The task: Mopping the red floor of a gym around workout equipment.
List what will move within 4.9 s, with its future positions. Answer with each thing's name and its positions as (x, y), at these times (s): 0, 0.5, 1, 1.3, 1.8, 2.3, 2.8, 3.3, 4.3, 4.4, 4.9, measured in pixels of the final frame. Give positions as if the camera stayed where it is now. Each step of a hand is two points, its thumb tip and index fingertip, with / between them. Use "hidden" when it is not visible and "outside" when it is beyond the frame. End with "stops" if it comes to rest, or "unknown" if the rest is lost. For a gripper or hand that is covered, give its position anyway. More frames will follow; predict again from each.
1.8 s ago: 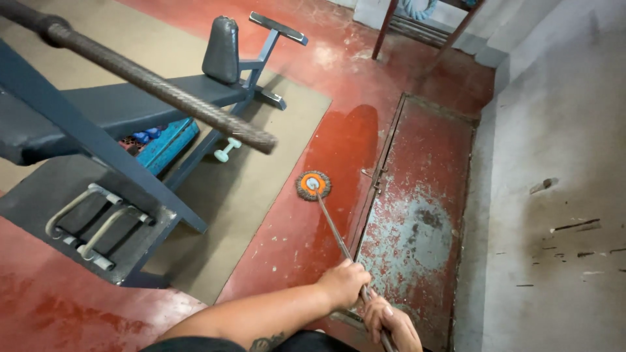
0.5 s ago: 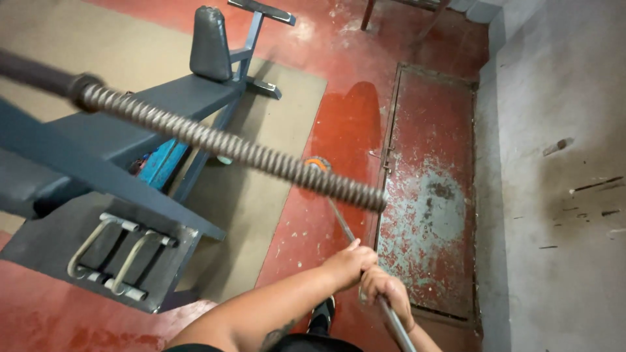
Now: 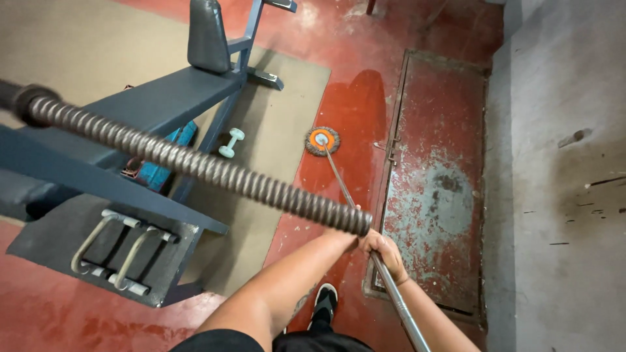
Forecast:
spin mop with orange round head and metal handle: (352, 203) (341, 258) (330, 303) (332, 279) (317, 332) (318, 285) (306, 323) (326, 323) (370, 282) (374, 267) (391, 219)
left hand: (365, 232)/(365, 229) (364, 292)/(367, 285) (347, 349)/(349, 344) (348, 304)/(346, 307) outside (329, 312)/(330, 308) outside outside (383, 330)/(376, 334) (386, 317)/(381, 318) (406, 256)/(413, 241)
right hand: (380, 236)/(369, 252) (379, 317)/(368, 336) outside (342, 333)/outside outside (326, 336)/outside outside outside (395, 349)/outside (402, 326)/(392, 347) (423, 251)/(410, 271)

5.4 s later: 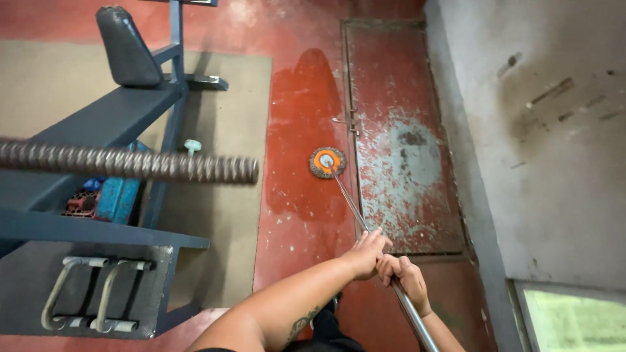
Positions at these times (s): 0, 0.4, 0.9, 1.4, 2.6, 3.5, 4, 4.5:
spin mop with orange round head and metal handle: (364, 227) (362, 277) (366, 270) (379, 208) (372, 278) outside outside outside
left hand: (384, 265)/(389, 242) (383, 319)/(380, 309) (391, 313)/(387, 308) (405, 241)/(406, 235) (385, 306)/(385, 293) outside outside outside
right hand: (407, 255)/(391, 281) (397, 336)/outside (406, 328)/outside (419, 240)/(413, 263) (402, 321)/(397, 345) outside outside outside

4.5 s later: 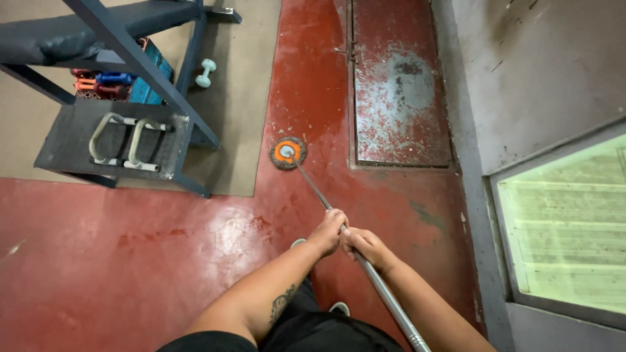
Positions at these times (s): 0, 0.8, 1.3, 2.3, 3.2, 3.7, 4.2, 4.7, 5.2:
spin mop with orange round head and metal handle: (329, 207) (369, 231) (364, 168) (368, 207) (336, 245) (317, 264) (280, 219) (264, 265) (280, 291)
left hand: (347, 230)/(345, 226) (387, 263)/(388, 255) (384, 198)/(384, 193) (378, 239)/(379, 226) (352, 271)/(354, 260) (338, 292)/(339, 283) (294, 243)/(296, 235) (289, 300)/(290, 285) (302, 334)/(308, 317)
right hand: (348, 231)/(350, 250) (406, 260)/(402, 289) (412, 186)/(397, 211) (393, 237)/(384, 258) (365, 289)/(368, 309) (351, 306)/(351, 331) (299, 243)/(293, 265) (264, 316)/(263, 343) outside

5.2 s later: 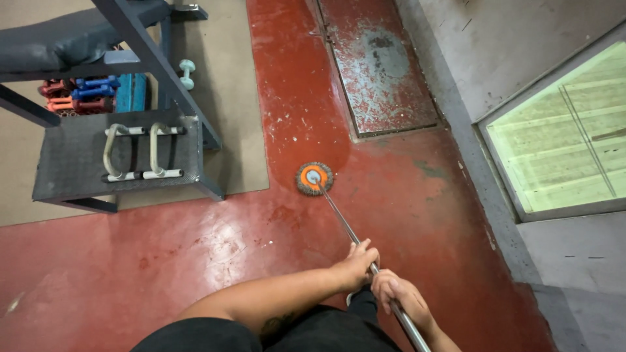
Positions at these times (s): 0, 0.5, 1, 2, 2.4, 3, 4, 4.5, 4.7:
spin mop with orange round head and metal handle: (355, 240) (335, 232) (314, 223) (333, 251) (376, 289) (387, 276) (407, 282) (405, 262) (404, 242)
left hand: (375, 278)/(376, 263) (356, 265)/(357, 256) (331, 243)/(332, 239) (357, 274)/(353, 269) (412, 321)/(406, 313) (399, 306)/(403, 287) (431, 346)/(432, 322) (413, 308)/(411, 262) (407, 277)/(412, 244)
right hand: (393, 279)/(388, 308) (370, 273)/(370, 293) (342, 250)/(343, 272) (374, 285)/(373, 311) (442, 339)/outside (425, 312)/(416, 331) (460, 326)/(442, 350) (446, 300)/(429, 316) (424, 261)/(416, 276)

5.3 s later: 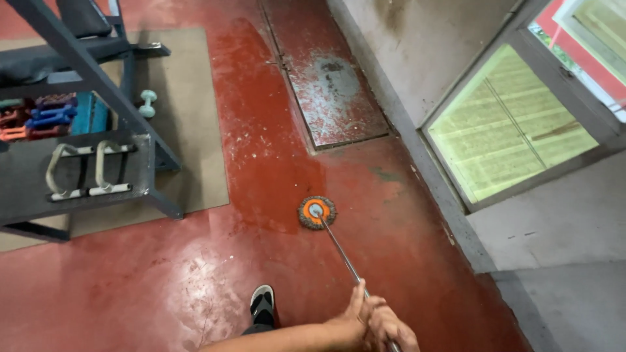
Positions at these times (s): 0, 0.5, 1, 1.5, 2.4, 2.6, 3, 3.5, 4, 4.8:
spin mop with orange round head and metal handle: (353, 272) (354, 248) (359, 264) (334, 189) (329, 179) (325, 192) (322, 183) (314, 196) (312, 186) (347, 145)
left hand: (371, 307)/(377, 292) (367, 284)/(373, 271) (379, 308)/(382, 300) (339, 226)/(348, 210) (328, 217)/(342, 206) (333, 223)/(338, 225) (316, 216)/(329, 206) (315, 232)/(323, 226) (307, 218)/(319, 208) (342, 174)/(351, 168)
right hand: (406, 322)/(388, 342) (392, 273)/(372, 290) (404, 306)/(395, 330) (350, 195)/(338, 224) (336, 184)/(323, 203) (331, 204)/(317, 220) (323, 198)/(315, 218) (316, 211)/(305, 231) (307, 204)/(302, 218) (353, 161)/(341, 176)

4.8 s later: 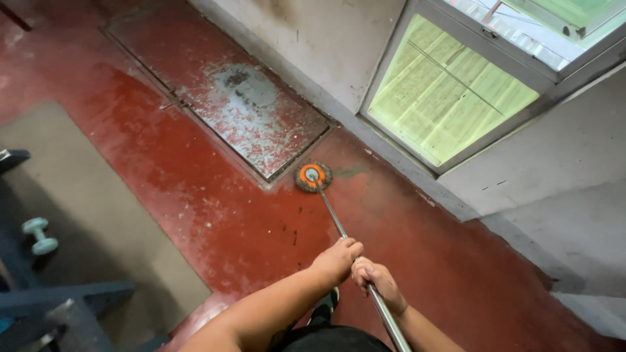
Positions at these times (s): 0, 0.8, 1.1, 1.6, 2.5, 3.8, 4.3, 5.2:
spin mop with orange round head and metal handle: (344, 235) (354, 201) (344, 201) (338, 203) (351, 222) (370, 214) (367, 224) (337, 273)
left hand: (353, 264)/(359, 255) (362, 228)/(366, 222) (349, 235)/(354, 222) (344, 242)/(354, 221) (355, 298)/(368, 237) (358, 249)/(377, 233) (360, 263)/(375, 240) (329, 309)/(347, 286)
right hand: (369, 267)/(364, 287) (379, 224)/(370, 245) (357, 221)/(352, 244) (360, 233)/(353, 252) (374, 244)/(360, 254) (384, 238)/(372, 258) (378, 237)/(366, 263) (343, 289)/(331, 318)

